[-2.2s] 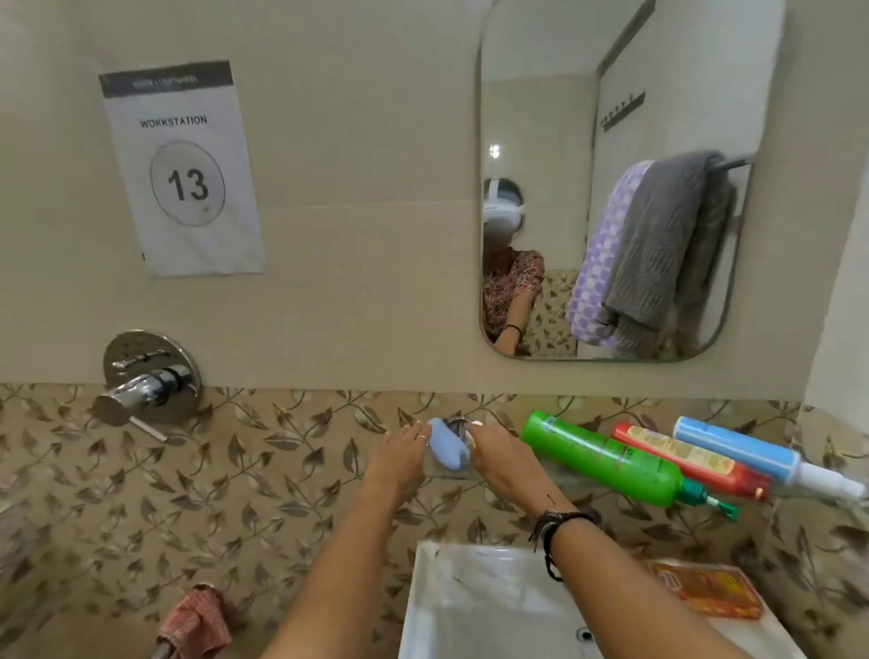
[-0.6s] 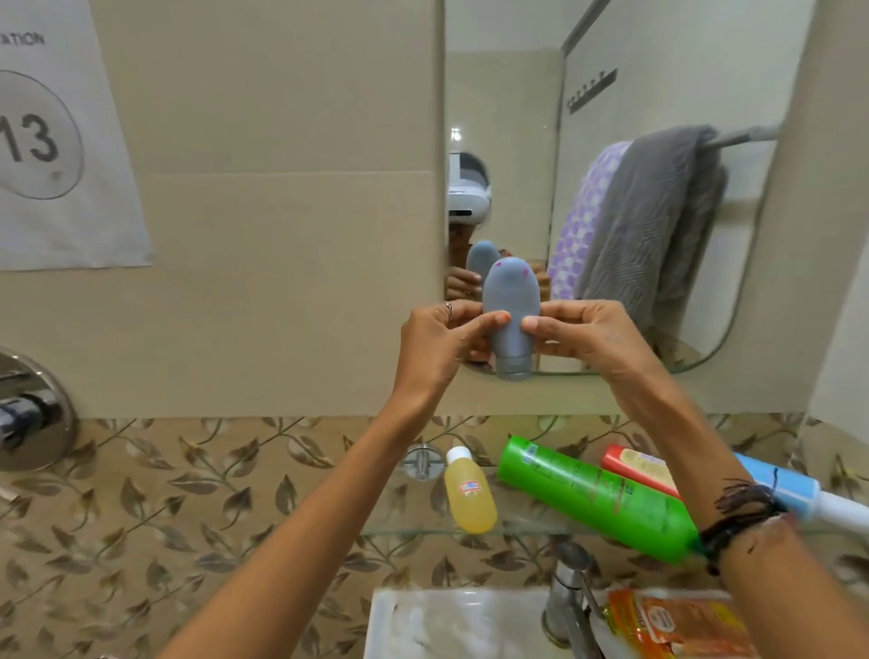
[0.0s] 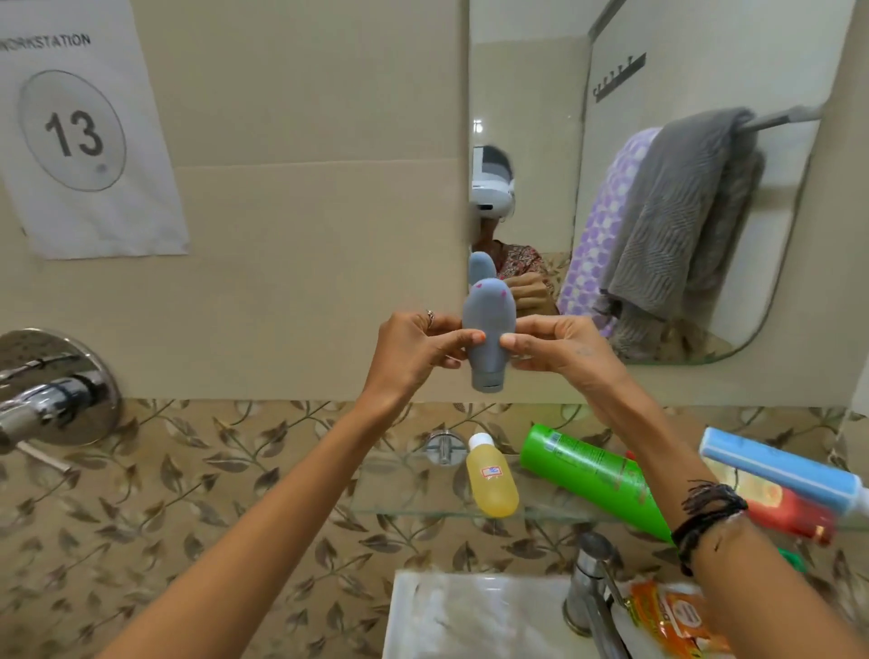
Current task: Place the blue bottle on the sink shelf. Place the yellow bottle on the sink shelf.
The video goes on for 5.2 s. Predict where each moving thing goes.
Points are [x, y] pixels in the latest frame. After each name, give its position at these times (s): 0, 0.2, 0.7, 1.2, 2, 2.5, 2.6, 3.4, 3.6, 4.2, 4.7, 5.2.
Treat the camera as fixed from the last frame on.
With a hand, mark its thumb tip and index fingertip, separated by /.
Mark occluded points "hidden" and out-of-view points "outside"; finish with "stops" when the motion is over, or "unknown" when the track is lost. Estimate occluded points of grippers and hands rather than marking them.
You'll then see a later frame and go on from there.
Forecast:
small blue squeeze bottle: [489, 332] [448, 370] [400, 433] stops
small yellow squeeze bottle: [490, 477] [490, 477] [490, 477] [490, 477] [496, 481] [504, 433] [510, 413] [511, 358] [499, 385] [465, 440] [471, 447] [471, 447]
left hand: [480, 333]/[481, 331] [441, 376]/[443, 365] [389, 440]/[391, 430] [387, 451]/[354, 395] [476, 482]/[491, 450] [503, 435]/[495, 430] [510, 409]/[502, 410] [507, 373]/[495, 341] [495, 398]/[479, 368] [462, 447]/[449, 425] [461, 454]/[434, 399] [585, 482]/[579, 480]
right hand: [500, 338]/[488, 329] [458, 379]/[452, 369] [410, 438]/[410, 437] [432, 447]/[423, 425] [532, 492]/[505, 460] [521, 444]/[515, 412] [524, 423]/[518, 396] [521, 370]/[516, 355] [508, 398]/[503, 381] [474, 448]/[475, 433] [477, 450]/[485, 423] [606, 471]/[602, 466]

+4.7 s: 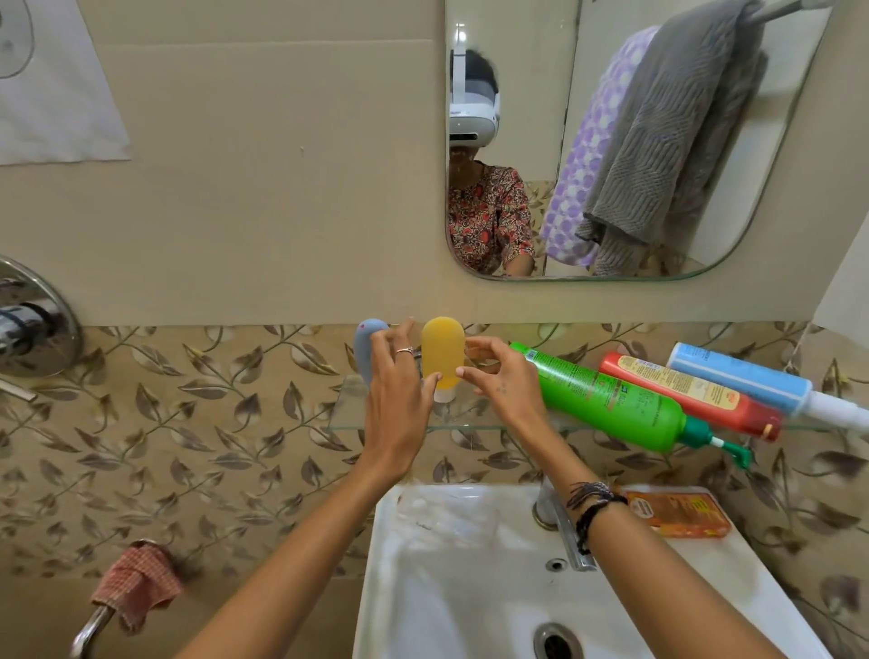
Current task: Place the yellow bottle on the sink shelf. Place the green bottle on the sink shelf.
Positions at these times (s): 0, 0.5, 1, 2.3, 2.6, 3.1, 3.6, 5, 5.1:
green pump shampoo bottle: [606, 402] [606, 402] [604, 398] [601, 257] [552, 289] [523, 311] [519, 312] [506, 312] [506, 312]
left hand: [439, 370]/[412, 317] [560, 391]/[554, 389] [630, 452]/[626, 403] [581, 228]/[577, 194] [514, 300]/[516, 276] [491, 319]/[499, 295] [484, 318]/[488, 293] [731, 426]/[737, 375] [731, 422]/[741, 382]
right hand: [456, 367]/[464, 341] [580, 380]/[577, 376] [684, 454]/[661, 446] [584, 265]/[586, 236] [542, 296]/[551, 265] [522, 320]/[529, 289] [530, 321]/[526, 289] [780, 429]/[793, 435] [782, 429]/[793, 425]

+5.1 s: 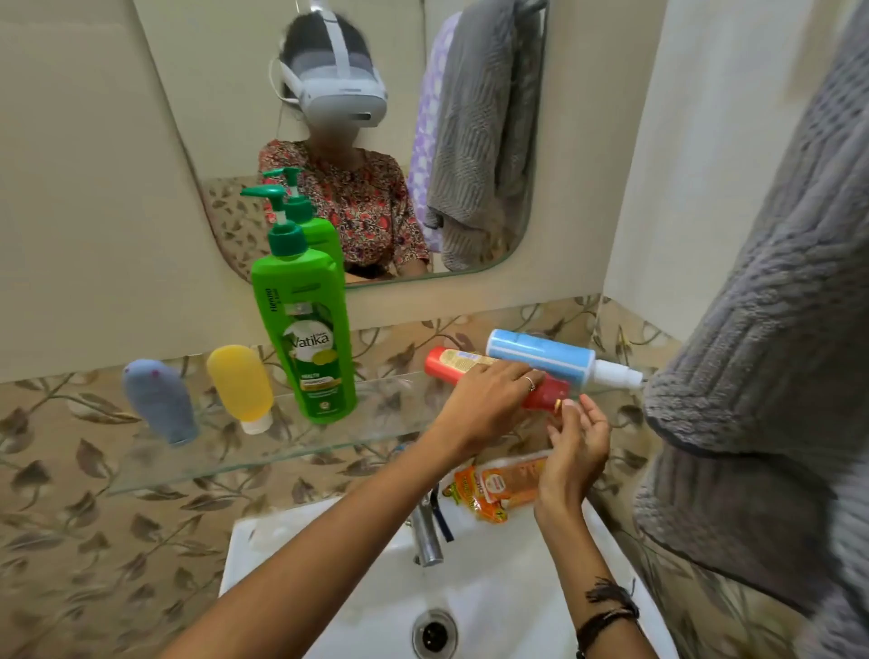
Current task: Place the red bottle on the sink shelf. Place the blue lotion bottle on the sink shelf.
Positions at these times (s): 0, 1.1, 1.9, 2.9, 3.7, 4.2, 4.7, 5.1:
red bottle: [497, 378] [434, 341] [423, 335] [416, 331] stops
blue lotion bottle with white pump: [553, 360] [553, 360] [553, 360] [553, 360] outside outside [372, 658] [371, 595]
left hand: [532, 403]/[540, 363] [427, 315]/[424, 288] [406, 360]/[396, 337] [420, 410]/[422, 404] outside outside [375, 652]/[378, 634] [387, 564]/[365, 555]
right hand: [570, 403]/[584, 394] [437, 365]/[437, 323] [432, 377]/[429, 334] [428, 400]/[426, 392] [416, 638]/[428, 628] outside/[420, 647] [390, 652]/[366, 638] [374, 629]/[385, 554]

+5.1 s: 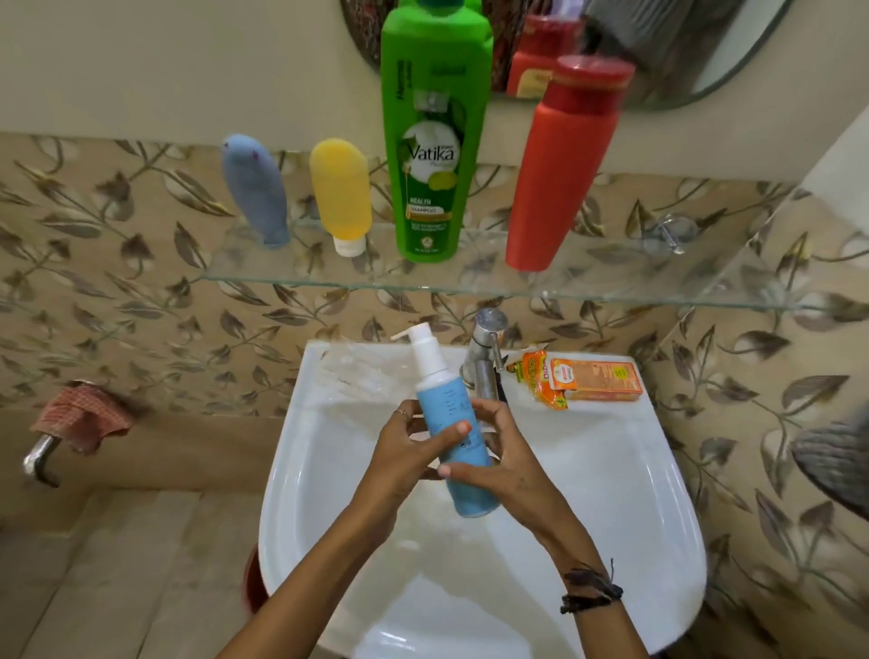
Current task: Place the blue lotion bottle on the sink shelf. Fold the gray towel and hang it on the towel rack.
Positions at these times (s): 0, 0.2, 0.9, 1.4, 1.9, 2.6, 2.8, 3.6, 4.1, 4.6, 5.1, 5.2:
blue lotion bottle with white pump: [454, 436] [504, 392] [630, 265] [718, 181] [672, 181] [660, 188] stops
gray textured towel: [838, 465] [838, 465] [838, 465] [838, 465] [838, 465] [838, 465] [838, 465] [838, 465] hidden outside outside outside
left hand: [461, 414]/[441, 400] [479, 390]/[481, 366] [613, 290]/[625, 225] [692, 217]/[688, 143] [651, 209]/[640, 157] [634, 223]/[628, 172] [633, 249]/[626, 205] unknown
right hand: [442, 464]/[458, 404] [500, 416]/[494, 365] [622, 322]/[652, 255] [679, 243]/[749, 182] [643, 233]/[688, 178] [628, 236]/[666, 187] [647, 235]/[702, 195] unknown

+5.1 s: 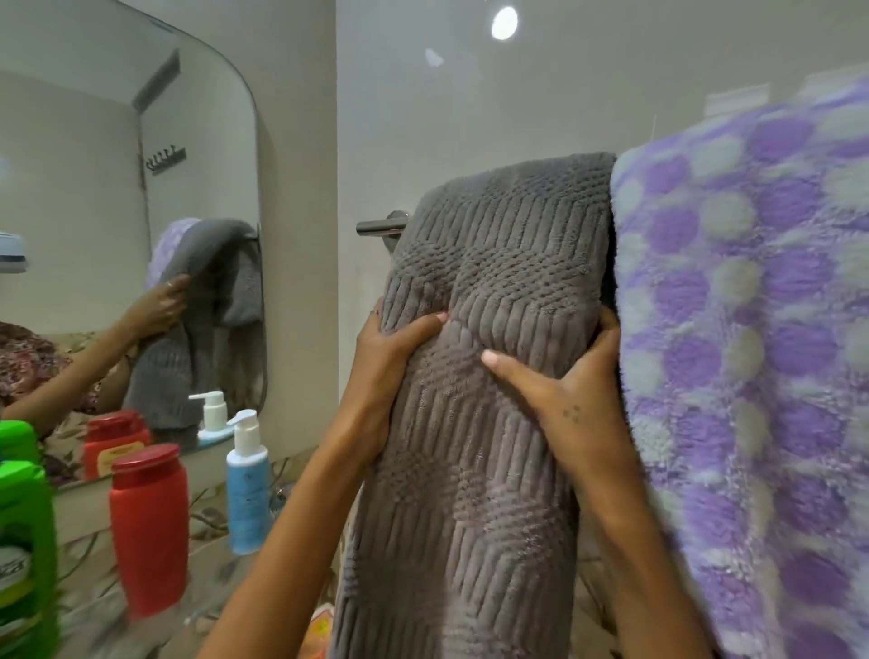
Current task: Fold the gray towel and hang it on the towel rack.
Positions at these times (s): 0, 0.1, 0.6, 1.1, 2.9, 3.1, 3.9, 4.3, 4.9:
gray textured towel: [482, 408] [491, 412] [482, 418] [463, 431] [497, 579] [488, 567] [477, 523] [475, 509] [505, 399]
left hand: [448, 319]/[433, 293] [450, 349]/[438, 320] [444, 481]/[421, 431] [397, 342]/[416, 339] [482, 426]/[478, 391] [405, 384]/[416, 394] [281, 311]/[281, 303] [258, 289]/[254, 286] [349, 295]/[288, 161]
right hand: [480, 343]/[587, 283] [497, 295]/[594, 249] [494, 326]/[535, 257] [545, 546]/[473, 426] [499, 400]/[473, 379] [556, 364]/[521, 356] [690, 336]/[692, 285] [698, 288]/[740, 285] [579, 264]/[621, 69]

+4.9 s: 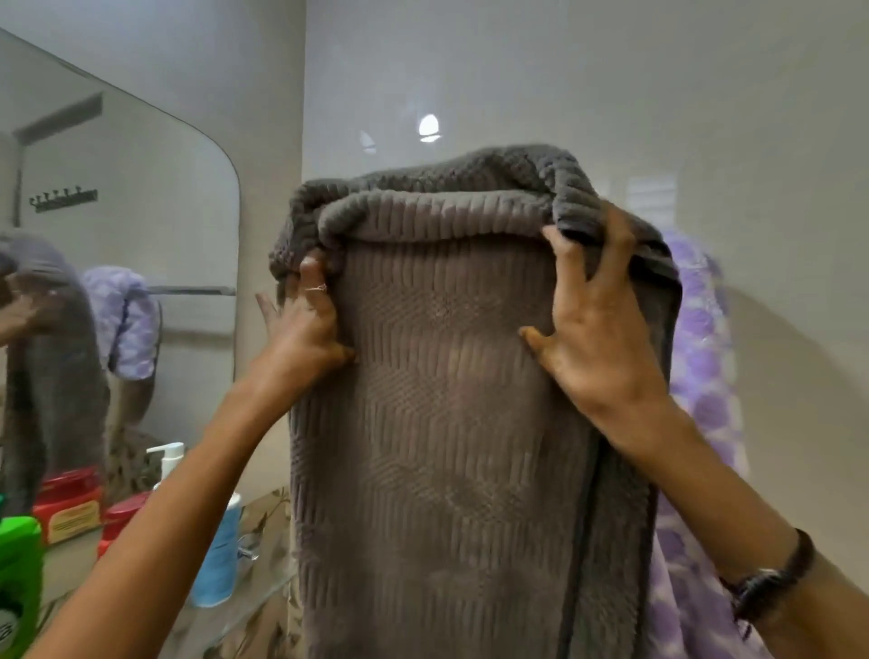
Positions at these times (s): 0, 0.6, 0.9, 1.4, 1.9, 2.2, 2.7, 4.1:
gray textured towel: [468, 421] [451, 340] [446, 322] [448, 389] [438, 399] [443, 409] [434, 425] [449, 412]
left hand: [356, 346]/[313, 246] [359, 262]/[307, 175] [390, 248]/[368, 172] [405, 263]/[409, 284] [400, 269]/[392, 285] [378, 267]/[381, 284] [329, 348]/[343, 347] [345, 294]/[335, 315]
right hand: [530, 327]/[550, 234] [539, 230]/[481, 134] [522, 197]/[459, 142] [452, 253]/[471, 271] [466, 270]/[483, 277] [473, 273]/[481, 276] [487, 321]/[504, 318] [522, 287]/[540, 273]

